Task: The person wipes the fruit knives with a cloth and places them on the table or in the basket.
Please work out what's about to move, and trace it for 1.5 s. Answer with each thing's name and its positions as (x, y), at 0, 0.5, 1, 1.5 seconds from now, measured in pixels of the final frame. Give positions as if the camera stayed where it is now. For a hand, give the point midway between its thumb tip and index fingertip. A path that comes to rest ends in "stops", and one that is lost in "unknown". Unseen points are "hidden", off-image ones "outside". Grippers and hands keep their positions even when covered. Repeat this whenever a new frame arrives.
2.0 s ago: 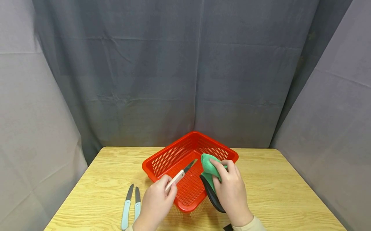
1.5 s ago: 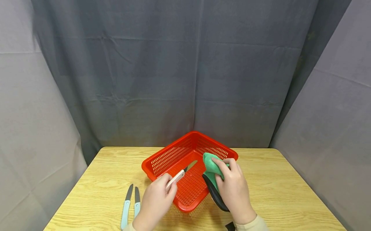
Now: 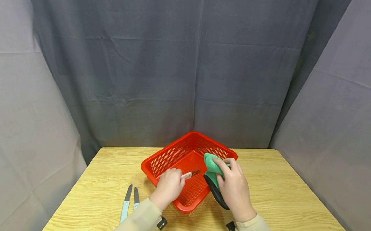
pale pink-handled fruit knife: (187, 176) (187, 177) (188, 177) (187, 184)

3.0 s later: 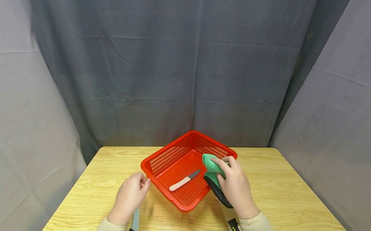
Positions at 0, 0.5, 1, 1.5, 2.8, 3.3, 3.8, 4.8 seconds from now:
light blue-handled fruit knife: (136, 216) (136, 216) (136, 216) (136, 216) (139, 203) (140, 195) (137, 186) (146, 173)
left hand: (154, 181) (149, 194) (146, 203) (147, 210) (147, 210) (146, 202) (141, 194) (150, 182)

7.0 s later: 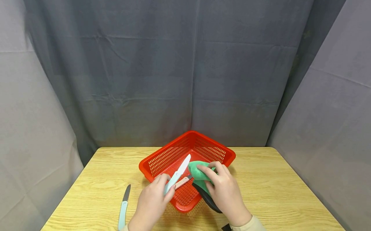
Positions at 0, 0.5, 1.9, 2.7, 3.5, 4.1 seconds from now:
green cloth with black edge: (201, 180) (200, 180) (203, 179) (208, 176) (204, 178) (202, 179)
right hand: (207, 172) (205, 173) (209, 171) (215, 167) (211, 169) (207, 172)

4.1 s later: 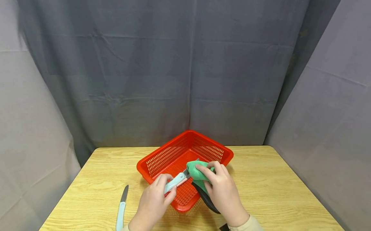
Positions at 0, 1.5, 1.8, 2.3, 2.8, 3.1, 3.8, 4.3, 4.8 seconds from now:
right hand: (205, 172) (212, 167) (212, 167) (206, 171) (203, 173) (203, 173) (207, 171) (213, 167) (210, 168)

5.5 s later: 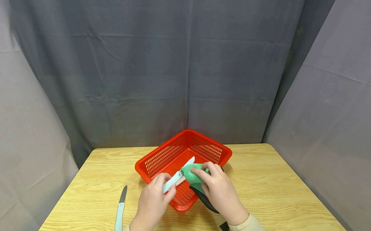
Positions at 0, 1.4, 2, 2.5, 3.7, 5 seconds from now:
green cloth with black edge: (197, 180) (204, 176) (206, 174) (200, 179) (200, 179) (207, 173)
right hand: (200, 175) (210, 167) (211, 166) (205, 171) (206, 171) (214, 164)

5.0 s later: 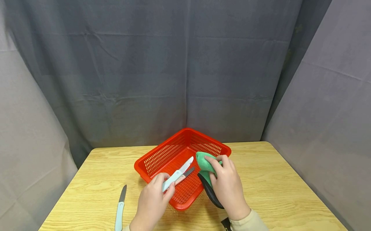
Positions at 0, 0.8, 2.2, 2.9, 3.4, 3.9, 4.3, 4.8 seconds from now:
green cloth with black edge: (206, 172) (204, 173) (200, 177) (195, 179) (194, 181) (197, 179) (201, 176) (205, 174)
right hand: (213, 163) (211, 164) (205, 169) (199, 173) (197, 175) (201, 172) (206, 168) (211, 165)

